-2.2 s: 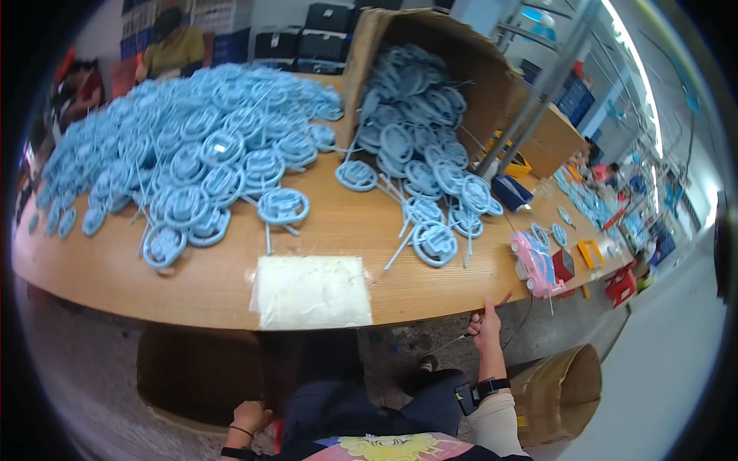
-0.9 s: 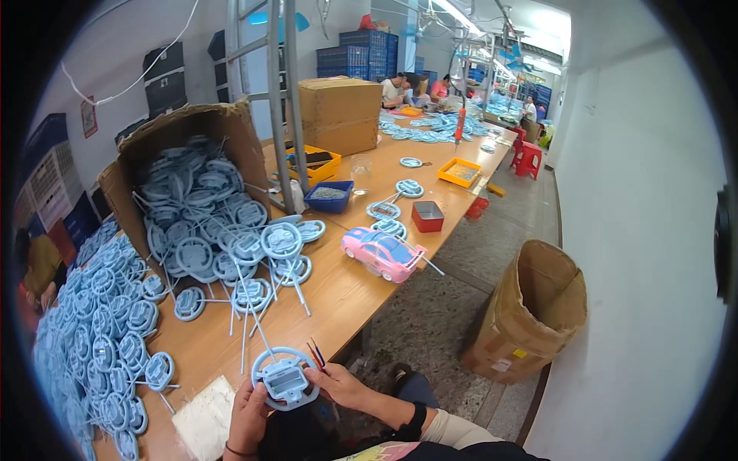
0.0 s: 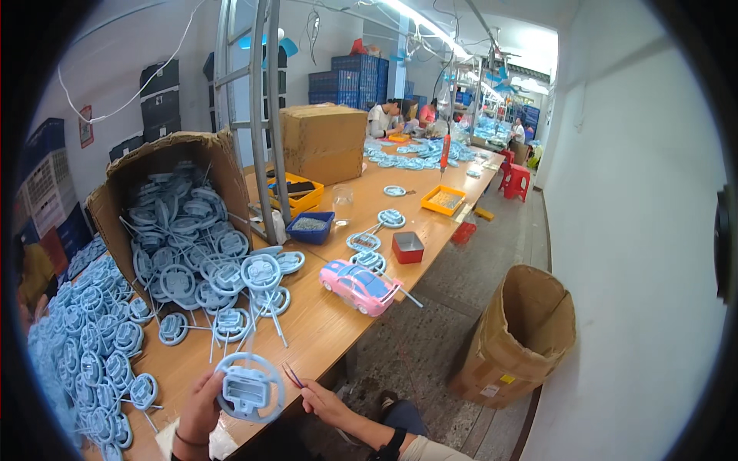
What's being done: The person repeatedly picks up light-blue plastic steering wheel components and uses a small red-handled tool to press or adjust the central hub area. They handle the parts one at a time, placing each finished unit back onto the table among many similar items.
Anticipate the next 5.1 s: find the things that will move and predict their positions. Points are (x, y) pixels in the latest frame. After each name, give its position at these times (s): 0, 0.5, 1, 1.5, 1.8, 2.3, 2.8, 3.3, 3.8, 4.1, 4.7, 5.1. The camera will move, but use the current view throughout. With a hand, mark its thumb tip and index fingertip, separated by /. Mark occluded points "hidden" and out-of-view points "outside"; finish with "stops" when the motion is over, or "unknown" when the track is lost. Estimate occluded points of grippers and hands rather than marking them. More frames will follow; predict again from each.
red and blue wire test probe: (294, 378) (286, 378) (286, 377) (296, 377) (298, 376) (299, 378) (301, 380) (302, 379) (304, 381) (309, 381) (277, 382) (271, 384)
light-blue toy steering wheel: (248, 388) (407, 191) (382, 342) (256, 381) (256, 380) (253, 377) (257, 378) (257, 379) (259, 380) (254, 369) (265, 375) (269, 375)
left hand: (218, 374)/(231, 374) (419, 172)/(409, 185) (382, 324)/(380, 323) (233, 379)/(246, 371) (231, 380)/(245, 371) (227, 376)/(241, 369) (229, 377)/(243, 369) (230, 378)/(242, 370) (231, 377)/(243, 371) (229, 373)/(238, 370) (238, 375)/(244, 370) (240, 375)/(248, 371)

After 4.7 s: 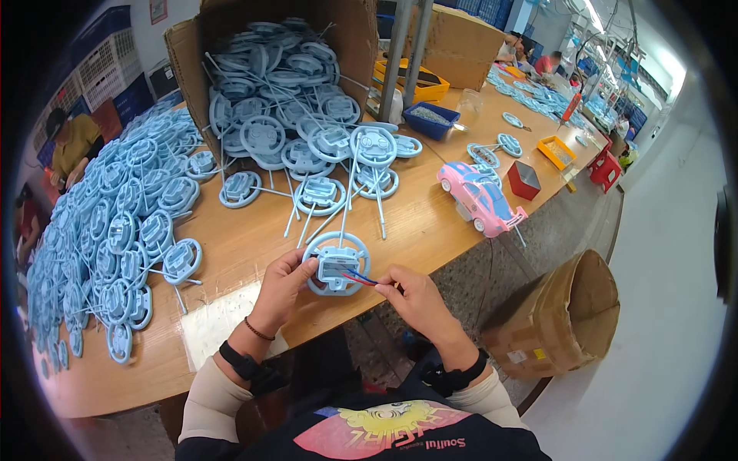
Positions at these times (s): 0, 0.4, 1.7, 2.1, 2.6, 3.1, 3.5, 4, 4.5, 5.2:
red and blue wire test probe: (361, 279) (355, 280) (351, 285) (357, 261) (344, 271) (357, 267) (351, 263) (346, 266) (342, 266) (331, 265)
light-blue toy steering wheel: (337, 264) (343, 267) (187, 408) (213, 440) hidden hidden hidden hidden hidden hidden
light-blue toy steering wheel: (331, 142) (331, 142) (331, 142) (331, 142) (331, 142) (324, 201) (336, 246) (338, 251) (334, 249) (319, 250)
left hand: (315, 260)/(322, 255) (318, 261)/(327, 257) (171, 409)/(179, 398) (208, 440)/(197, 436) (285, 149)/(288, 158) (305, 199)/(312, 197) (308, 240)/(319, 237) (311, 244)/(321, 242) (306, 237)/(329, 239) (296, 241)/(315, 241)
right hand: (382, 289)/(388, 286) (377, 287)/(380, 285) (366, 295)/(368, 292) (371, 277)/(373, 274) (365, 286)/(366, 284) (372, 280)/(374, 279) (372, 272)/(375, 269) (368, 275)/(370, 272) (363, 276)/(365, 273) (353, 274)/(356, 271)

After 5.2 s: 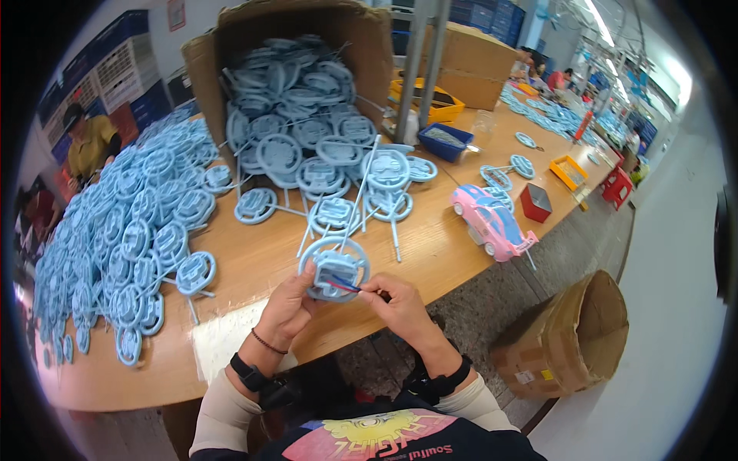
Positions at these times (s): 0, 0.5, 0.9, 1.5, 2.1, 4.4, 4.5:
red and blue wire test probe: (345, 285) (347, 287) (339, 302) (361, 288) (363, 285) (342, 296) (332, 306)
light-blue toy steering wheel: (334, 270) (339, 271) (307, 281) (217, 435) hidden hidden hidden
light-blue toy steering wheel: (255, 205) (255, 205) (255, 205) (255, 205) (257, 232) (328, 281) (290, 290)
left hand: (312, 260)/(330, 260) (312, 265)/(330, 264) (277, 280)/(288, 274) (185, 398)/(187, 391) (269, 238)/(256, 224) (299, 273)/(317, 268) (268, 285)/(283, 275)
right hand: (366, 294)/(370, 291) (369, 296)/(372, 294) (364, 306)/(366, 302) (381, 300)/(382, 296) (380, 298)/(382, 295) (362, 305)/(363, 302) (355, 310)/(355, 306)

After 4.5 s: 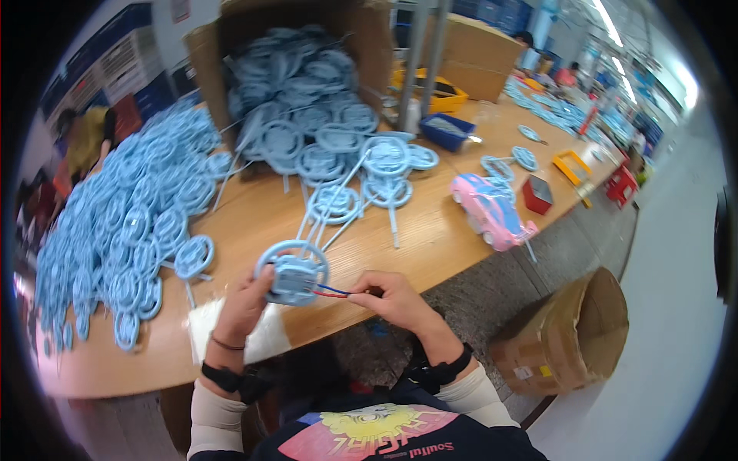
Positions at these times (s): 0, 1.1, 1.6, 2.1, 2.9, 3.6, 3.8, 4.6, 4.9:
red and blue wire test probe: (333, 292) (359, 281) (412, 267) (368, 268) (352, 280) (355, 285) (352, 289) (360, 285) (370, 275)
light-blue toy steering wheel: (250, 134) (243, 127) (321, 245) (323, 316) (342, 270) (357, 272) (353, 275) (198, 423) hidden
left hand: (271, 267)/(287, 258) (270, 131)/(260, 123) (330, 274)/(327, 244) (313, 296)/(323, 289) (315, 263)/(325, 253) (316, 266)/(339, 261) (316, 268)/(337, 260) (197, 423)/(196, 415) (215, 351)/(225, 335)
right hand: (356, 296)/(356, 293) (378, 291)/(377, 286) (384, 285)/(371, 271) (360, 294)/(366, 288) (372, 287)/(386, 283) (375, 291)/(387, 287) (374, 293)/(387, 290) (375, 292)/(384, 291) (384, 284)/(392, 285)

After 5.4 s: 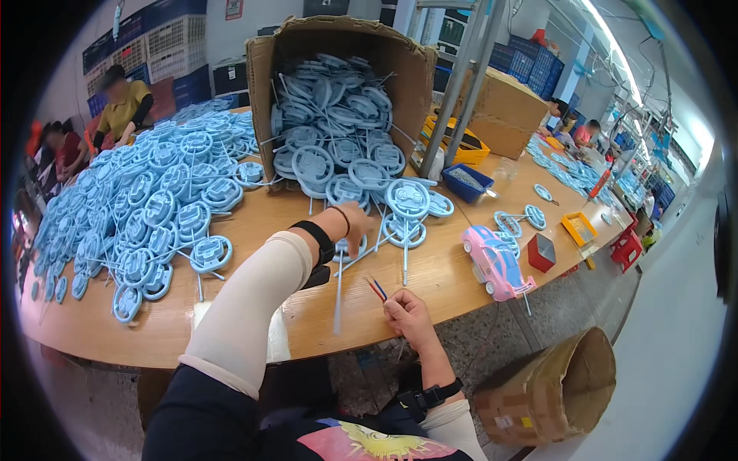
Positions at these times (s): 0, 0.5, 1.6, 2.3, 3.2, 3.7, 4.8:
red and blue wire test probe: (378, 290) (401, 287) (345, 315) (373, 311) (379, 296) (392, 298) (405, 344)
light-blue toy steering wheel: (349, 243) (297, 271) (339, 299) (229, 324) hidden hidden hidden
left hand: (351, 257)/(367, 231) (300, 251)/(296, 248) (314, 295)/(326, 288) (207, 310)/(219, 307) (318, 357)/(328, 340) (304, 363)/(313, 357) (463, 164)/(467, 154)
right hand: (387, 303)/(392, 307) (399, 296)/(403, 304) (364, 323)/(376, 324) (384, 320)/(391, 323) (390, 308)/(397, 314) (400, 313)/(404, 317) (416, 352)/(415, 352)

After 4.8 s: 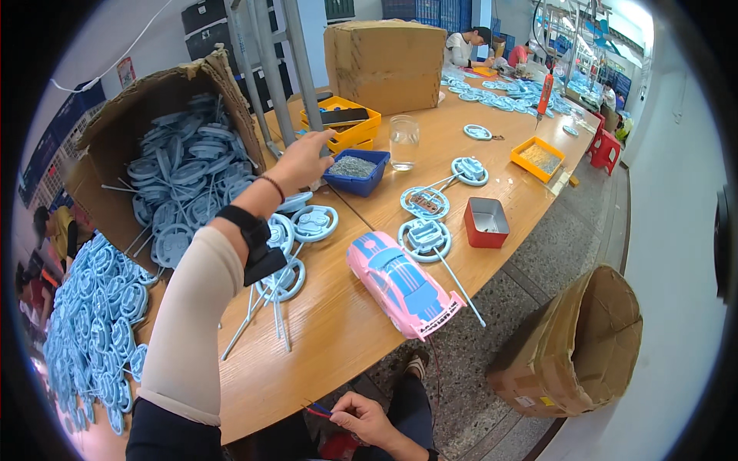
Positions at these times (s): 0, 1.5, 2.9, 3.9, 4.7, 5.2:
red and blue wire test probe: (318, 410) (239, 373) (243, 412) (258, 402) (243, 399) (241, 414)
light-blue toy steering wheel: hidden (194, 335) (194, 335) (190, 325) (228, 388) (225, 405)
left hand: (330, 157)/(332, 142) (235, 425)/(225, 393) (206, 398)/(233, 389) (181, 321)/(181, 308) (209, 381)/(221, 372) (203, 391)/(230, 384)
right hand: (334, 416)/(335, 414) (248, 392)/(254, 393) (258, 420)/(275, 416) (273, 413)/(284, 410) (260, 408)/(276, 404) (257, 421)/(274, 418)

